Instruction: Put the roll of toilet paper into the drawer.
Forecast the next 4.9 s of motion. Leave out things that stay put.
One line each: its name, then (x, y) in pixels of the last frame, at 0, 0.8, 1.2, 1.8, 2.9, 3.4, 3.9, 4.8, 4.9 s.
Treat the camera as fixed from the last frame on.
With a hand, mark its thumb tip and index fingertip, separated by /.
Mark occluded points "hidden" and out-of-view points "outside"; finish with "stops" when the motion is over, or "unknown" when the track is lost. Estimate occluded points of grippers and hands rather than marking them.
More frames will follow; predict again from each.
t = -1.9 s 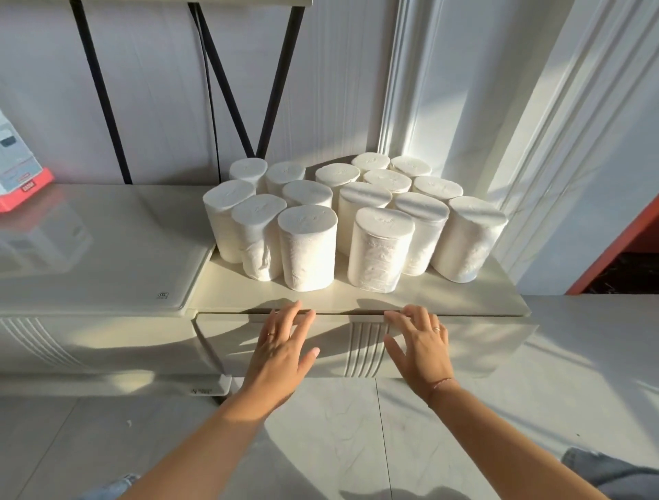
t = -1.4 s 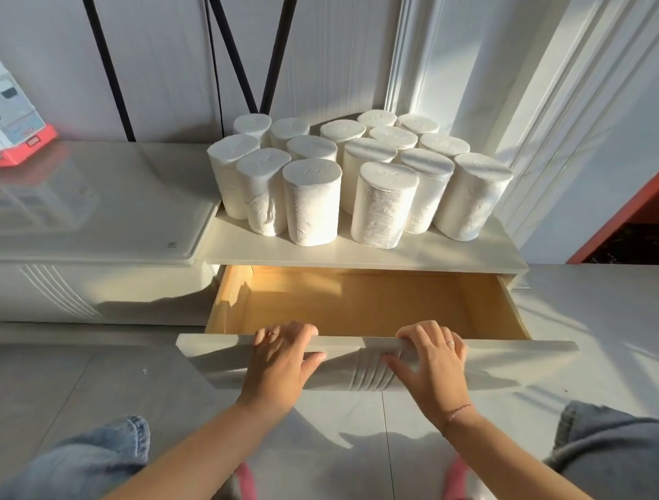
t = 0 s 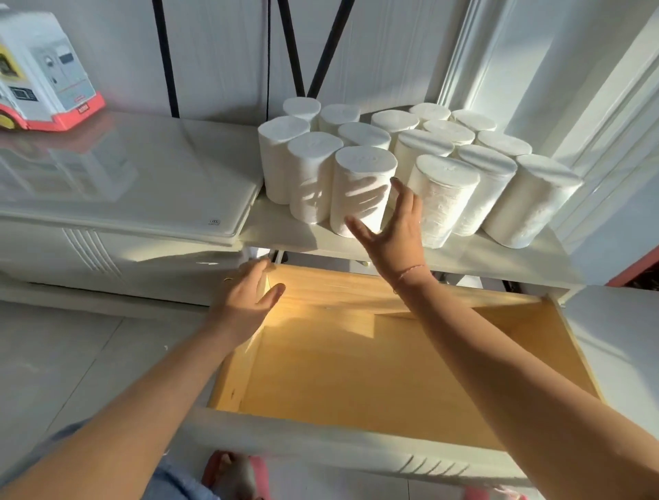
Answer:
white toilet paper roll: (361, 191) (316, 306) (323, 317) (291, 290) (293, 294) (294, 295) (295, 296) (295, 285) (295, 285)
white toilet paper roll: (440, 201) (440, 201) (440, 201) (440, 201) (404, 197) (367, 277) (362, 330) (278, 337) (278, 337)
right hand: (347, 219)/(391, 185) (295, 310)/(322, 262) (305, 321)/(343, 272) (289, 295)/(289, 304) (391, 218)/(415, 193) (362, 316)/(358, 263) (373, 368)/(361, 321) (286, 325)/(296, 329) (288, 320)/(295, 330)

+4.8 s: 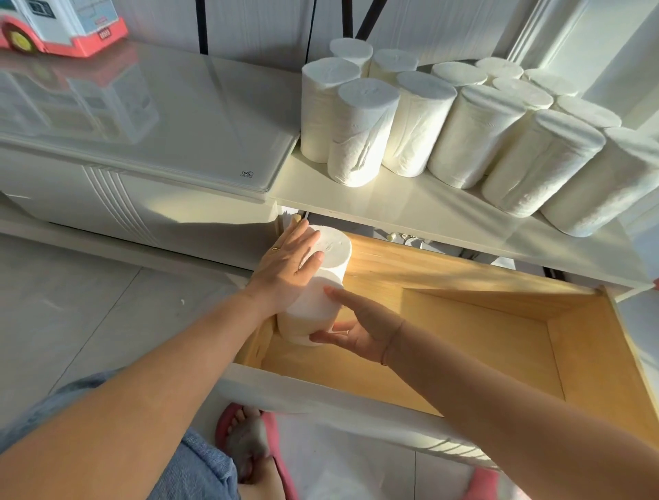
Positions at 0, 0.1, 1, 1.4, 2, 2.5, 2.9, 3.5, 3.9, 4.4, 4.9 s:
white toilet paper roll: (361, 132) (361, 132) (362, 132) (393, 233) (389, 308) (382, 332) (322, 358) (293, 355) stops
white toilet paper roll: (417, 124) (417, 124) (417, 124) (417, 124) (417, 124) (417, 124) (417, 124) (417, 124) (417, 124) (402, 126) (420, 266)
left hand: (319, 249)/(319, 226) (318, 255)/(319, 226) (319, 254)/(312, 219) (319, 254)/(312, 219) (318, 254)/(312, 221) (318, 255)/(311, 222) (318, 256)/(311, 224) (317, 256)/(312, 223) (338, 262)/(334, 226) (346, 266)/(342, 226) (344, 264)/(347, 230)
right hand: (318, 295)/(325, 299) (321, 289)/(324, 301) (334, 144)/(386, 113) (372, 270)/(382, 213) (387, 345)/(401, 279) (380, 311)/(381, 306) (334, 353)/(335, 366) (322, 319)/(330, 332) (404, 150)/(433, 140) (380, 140)/(414, 122) (413, 304)/(402, 257)

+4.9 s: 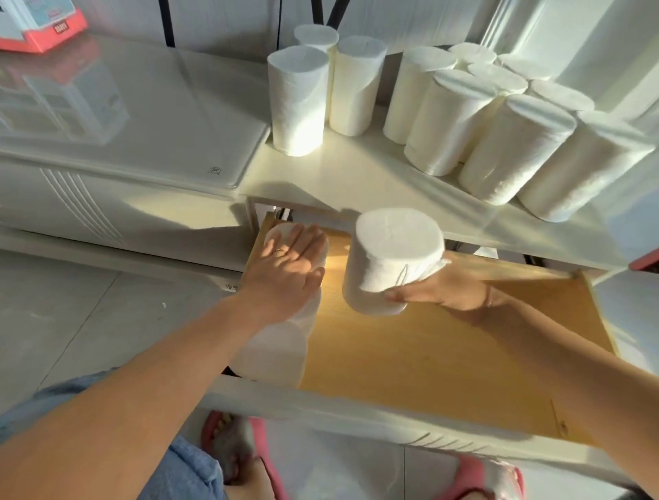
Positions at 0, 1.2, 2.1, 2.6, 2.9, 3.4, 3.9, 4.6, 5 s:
white toilet paper roll: (391, 260) (359, 271) (373, 265) stops
white toilet paper roll: (516, 149) (516, 149) (507, 146) (481, 203) (432, 308) (431, 315) (357, 319) stops
left hand: (319, 261)/(322, 226) (340, 266)/(339, 226) (357, 272)/(356, 229) (358, 272)/(357, 232) (356, 272)/(357, 231) (362, 275)/(359, 232) stops
right hand: (389, 298)/(377, 251) (349, 262)/(356, 272) (482, 156)/(518, 154) (458, 238)/(458, 189) (434, 346)/(426, 290) (457, 326)/(425, 317) (360, 319)/(358, 310) (437, 193)/(458, 183) (430, 131)/(465, 122)

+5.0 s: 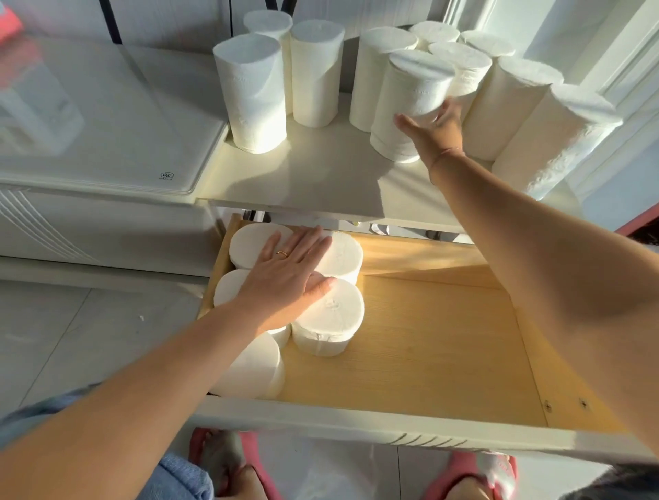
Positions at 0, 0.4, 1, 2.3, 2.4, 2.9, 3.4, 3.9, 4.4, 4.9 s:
white toilet paper roll: (410, 106) (402, 116) (414, 295) (335, 373) (326, 372) (320, 372) stops
white toilet paper roll: (556, 140) (556, 140) (556, 140) (556, 140) (556, 140) (556, 140) (557, 143) (488, 192) (414, 298) (409, 294)
left hand: (332, 275)/(329, 229) (333, 274)/(328, 230) (333, 277)/(330, 233) (333, 278)/(329, 233) (333, 276)/(328, 233) (342, 278)/(341, 235) (363, 277)/(358, 234) (367, 284)/(359, 235) stops
right hand: (395, 116)/(432, 105) (382, 128)/(415, 108) (420, 331)/(404, 269) (351, 369)/(344, 370) (340, 365)/(335, 366) (430, 229)/(440, 228) (526, 146)/(591, 133) (471, 222)/(482, 172) (419, 332)/(410, 273) (413, 288)/(409, 289)

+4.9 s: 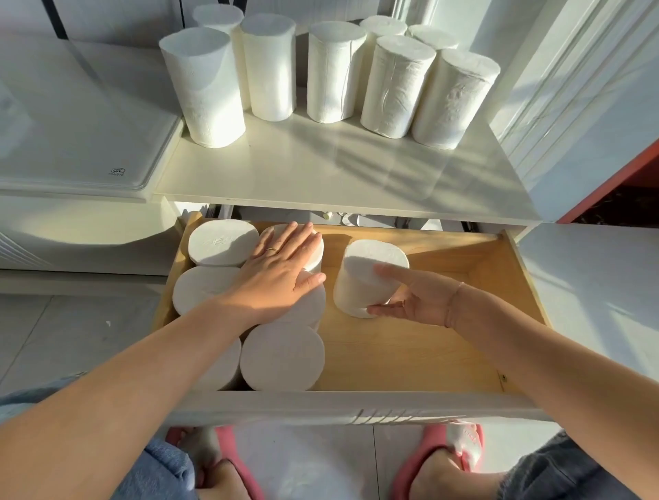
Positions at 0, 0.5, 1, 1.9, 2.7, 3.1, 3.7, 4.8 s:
white toilet paper roll: (369, 277) (355, 264) (355, 253) stops
white toilet paper roll: (455, 99) (455, 99) (455, 99) (453, 99) (446, 246) (414, 293) (368, 313) (357, 304)
left hand: (323, 269)/(318, 226) (324, 275)/(320, 229) (325, 273)/(326, 239) (327, 267)/(330, 225) (332, 272)/(334, 237) (332, 270)/(337, 232) (331, 271)/(335, 233) (339, 267)/(337, 226)
right hand: (372, 271)/(371, 274) (354, 260)/(356, 261) (368, 245)/(376, 263) (436, 115)/(463, 95) (451, 281)/(429, 227) (423, 329)/(406, 280) (377, 306)/(368, 309) (395, 108)/(425, 98)

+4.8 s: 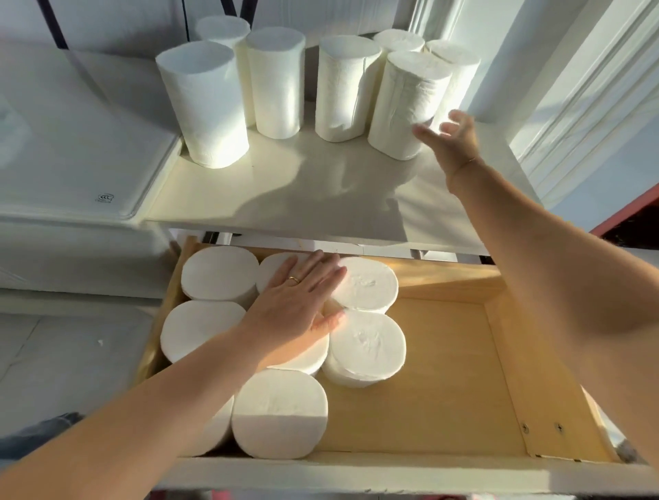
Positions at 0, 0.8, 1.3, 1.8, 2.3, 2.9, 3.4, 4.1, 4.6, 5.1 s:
white toilet paper roll: (408, 105) (424, 178) (436, 334) (444, 349) (404, 415) (367, 412) stops
white toilet paper roll: (345, 89) (345, 89) (345, 89) (345, 89) (345, 89) (345, 89) (345, 89) (334, 84) (342, 103) (474, 277)
left hand: (345, 307)/(344, 258) (343, 305)/(345, 260) (343, 314)/(348, 268) (347, 318)/(348, 267) (355, 337)/(358, 278) (356, 334)/(358, 278) (338, 295)/(334, 246) (323, 276)/(318, 228) (323, 278)/(318, 232) (351, 320)/(346, 279)
right hand: (411, 130)/(443, 119) (408, 211)/(407, 166) (447, 375)/(423, 315) (450, 318)/(429, 313) (406, 409)/(391, 396) (371, 397)/(372, 402) (362, 172)/(384, 158) (302, 93)/(368, 66) (318, 116)/(357, 89) (447, 305)/(440, 252)

